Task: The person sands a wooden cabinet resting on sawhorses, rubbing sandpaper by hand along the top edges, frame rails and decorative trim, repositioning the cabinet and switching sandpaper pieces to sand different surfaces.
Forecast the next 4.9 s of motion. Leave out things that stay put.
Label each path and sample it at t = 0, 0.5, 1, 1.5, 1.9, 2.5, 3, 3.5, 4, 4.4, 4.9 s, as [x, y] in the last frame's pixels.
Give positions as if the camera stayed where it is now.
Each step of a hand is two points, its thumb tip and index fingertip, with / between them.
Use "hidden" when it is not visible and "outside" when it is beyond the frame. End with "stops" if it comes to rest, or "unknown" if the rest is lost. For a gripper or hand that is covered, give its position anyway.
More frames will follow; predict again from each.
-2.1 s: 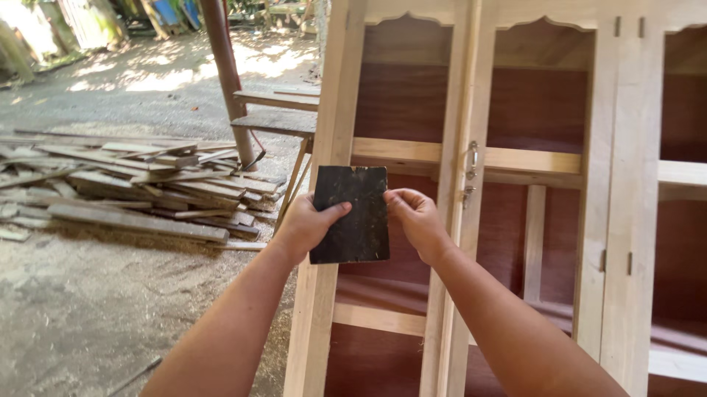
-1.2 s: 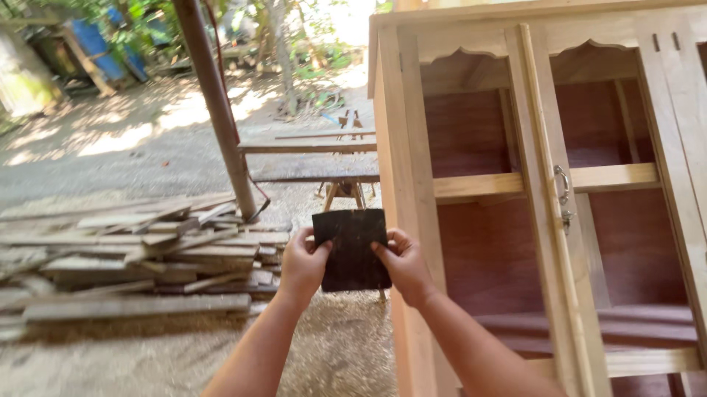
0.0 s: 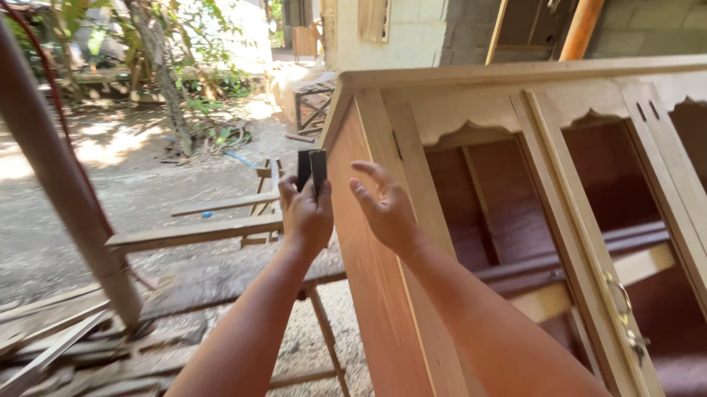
dark sandpaper sheet: [313, 173] [344, 83] [346, 114] [353, 74] [357, 99] [366, 81] [342, 91] [362, 64] [347, 102] [304, 102] [348, 60]
left hand: [328, 184]/[324, 169] [362, 102]/[355, 70] [368, 124]/[360, 88] [364, 98]/[367, 66] [368, 132]/[363, 101] [366, 107]/[353, 76] [356, 102]/[357, 74] [358, 109]/[366, 80] [338, 124]/[347, 108] [286, 104]/[309, 97] [339, 82]/[357, 75]
right hand: [354, 183]/[353, 167] [367, 113]/[387, 66] [379, 132]/[403, 73] [381, 115]/[405, 73] [378, 124]/[401, 68] [385, 123]/[405, 69] [388, 121]/[404, 68] [391, 122]/[409, 69] [391, 118]/[403, 64] [382, 114]/[393, 61] [370, 110]/[384, 62]

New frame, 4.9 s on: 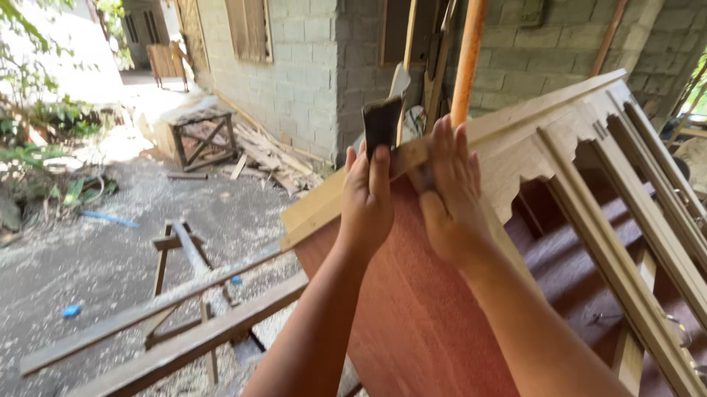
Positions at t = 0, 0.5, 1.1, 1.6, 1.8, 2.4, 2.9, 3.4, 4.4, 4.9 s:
dark sandpaper sheet: [382, 121] [385, 137] [346, 169] [337, 167] [409, 115] [373, 118] [400, 136] [401, 137] [388, 139] [382, 118]
left hand: [377, 155]/[391, 139] [394, 186]/[400, 150] [346, 184]/[359, 186] [339, 191]/[344, 170] [406, 168]/[411, 136] [392, 169]/[388, 130] [418, 172]/[420, 134] [418, 175]/[421, 141] [405, 169]/[408, 137] [404, 161]/[404, 134]
right hand: [431, 190]/[444, 122] [433, 195]/[442, 129] [435, 192]/[445, 125] [434, 188]/[441, 121] [440, 178]/[430, 124] [431, 178]/[427, 128] [440, 179]/[424, 128] [426, 184]/[427, 136] [414, 180]/[413, 138] [412, 181]/[420, 133]

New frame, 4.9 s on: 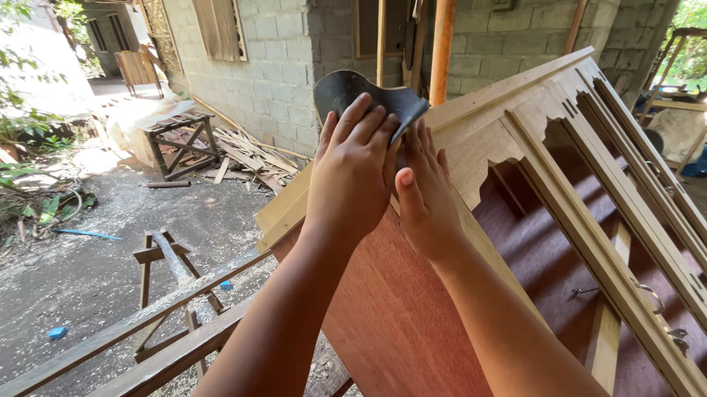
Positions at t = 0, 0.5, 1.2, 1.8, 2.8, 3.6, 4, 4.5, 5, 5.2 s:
dark sandpaper sheet: [368, 109] [371, 132] [368, 137] [366, 108] [340, 107] [372, 116] [303, 193] [301, 204] [376, 136] [307, 206]
left hand: [395, 153]/[393, 125] [389, 169]/[393, 133] [382, 176]/[388, 134] [362, 165]/[372, 130] [354, 169]/[351, 133] [358, 161]/[360, 137] [299, 210]/[309, 210] [298, 230]/[300, 212] [377, 188]/[373, 158] [302, 242]/[304, 213]
right hand: [405, 175]/[409, 123] [398, 172]/[391, 134] [393, 174]/[389, 131] [400, 181]/[410, 125] [426, 177]/[423, 123] [424, 175]/[426, 124] [379, 187]/[430, 121] [360, 206]/[448, 128] [393, 187]/[473, 122] [372, 202]/[446, 124]

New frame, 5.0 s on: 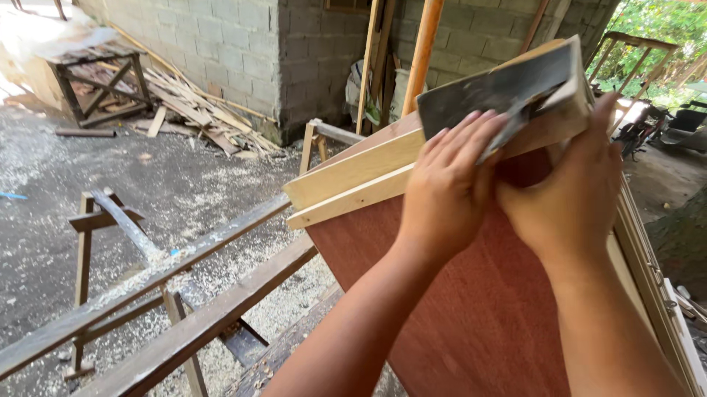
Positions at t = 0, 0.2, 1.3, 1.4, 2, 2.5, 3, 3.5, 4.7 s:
dark sandpaper sheet: [499, 101] [348, 175] [298, 199] [319, 190] [331, 185] [447, 131] [304, 194] [442, 138] [400, 152]
left hand: [485, 162]/[491, 128] [337, 216]/[345, 183] [302, 217]/[303, 202] [319, 218]/[329, 193] [324, 220]/[334, 188] [423, 193]/[443, 151] [304, 217]/[307, 197] [467, 179]/[461, 125] [437, 185]/[428, 125]
right hand: [488, 162]/[618, 98] [466, 177]/[608, 96] [466, 181]/[609, 91] [464, 179]/[607, 90] [457, 183]/[615, 102] [463, 178]/[624, 103] [459, 181]/[619, 99] [551, 156]/[598, 101] [600, 137]/[591, 106]

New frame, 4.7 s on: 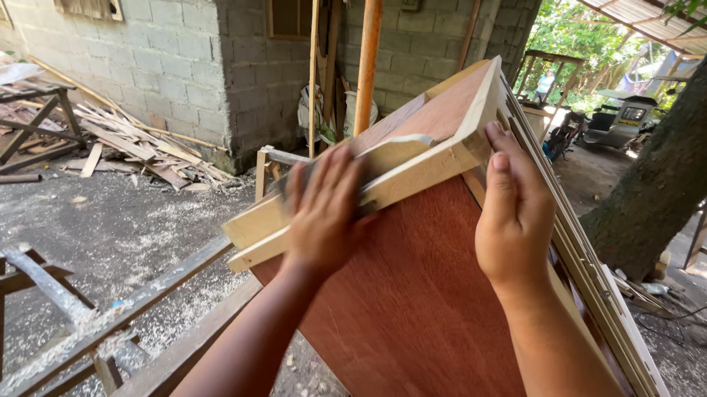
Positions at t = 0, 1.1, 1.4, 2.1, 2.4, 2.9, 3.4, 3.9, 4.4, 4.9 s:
dark sandpaper sheet: [329, 182] [381, 160] [383, 157] [338, 185] [355, 175] [338, 183] [373, 157] [345, 179] [290, 217] [316, 201]
left hand: [371, 211]/[353, 154] [427, 174]/[403, 111] [424, 186]/[396, 128] [377, 202]/[349, 159] [404, 212]/[367, 142] [380, 198]/[360, 148] [405, 183]/[395, 140] [383, 202]/[365, 151] [320, 234]/[301, 195] [341, 216]/[332, 173]
right hand: [500, 159]/[491, 129] [525, 163]/[493, 133] [527, 165]/[494, 133] [507, 171]/[493, 137] [500, 169]/[495, 132] [498, 174]/[493, 136] [452, 190]/[501, 139] [441, 191]/[503, 136] [436, 195]/[504, 137] [423, 187]/[503, 136]

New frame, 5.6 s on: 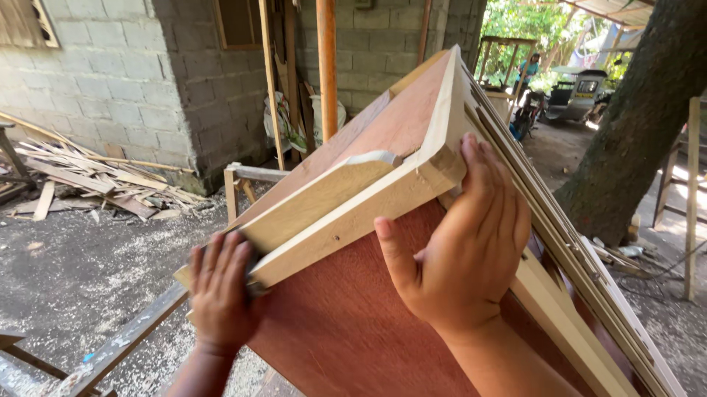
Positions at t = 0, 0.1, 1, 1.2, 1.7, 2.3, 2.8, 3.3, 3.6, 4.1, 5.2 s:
dark sandpaper sheet: [237, 262] [220, 281] [270, 237] [228, 272] [208, 289] [237, 264] [355, 168] [287, 226] [256, 255] [228, 275] [374, 149]
left hand: [261, 271]/[242, 237] [247, 291]/[220, 253] [303, 252]/[282, 212] [256, 283]/[232, 250] [234, 300]/[206, 267] [260, 275]/[242, 241] [423, 198]/[398, 129] [338, 247]/[308, 199] [287, 267]/[268, 229] [250, 291]/[232, 256] [429, 204]/[388, 155]
right hand: [384, 216]/[476, 144] [382, 213]/[475, 142] [392, 211]/[480, 148] [387, 213]/[484, 147] [387, 217]/[486, 142] [389, 216]/[486, 140] [395, 225]/[487, 143] [396, 221]/[489, 146] [397, 220]/[490, 143] [397, 217]/[489, 145] [413, 226]/[483, 149]

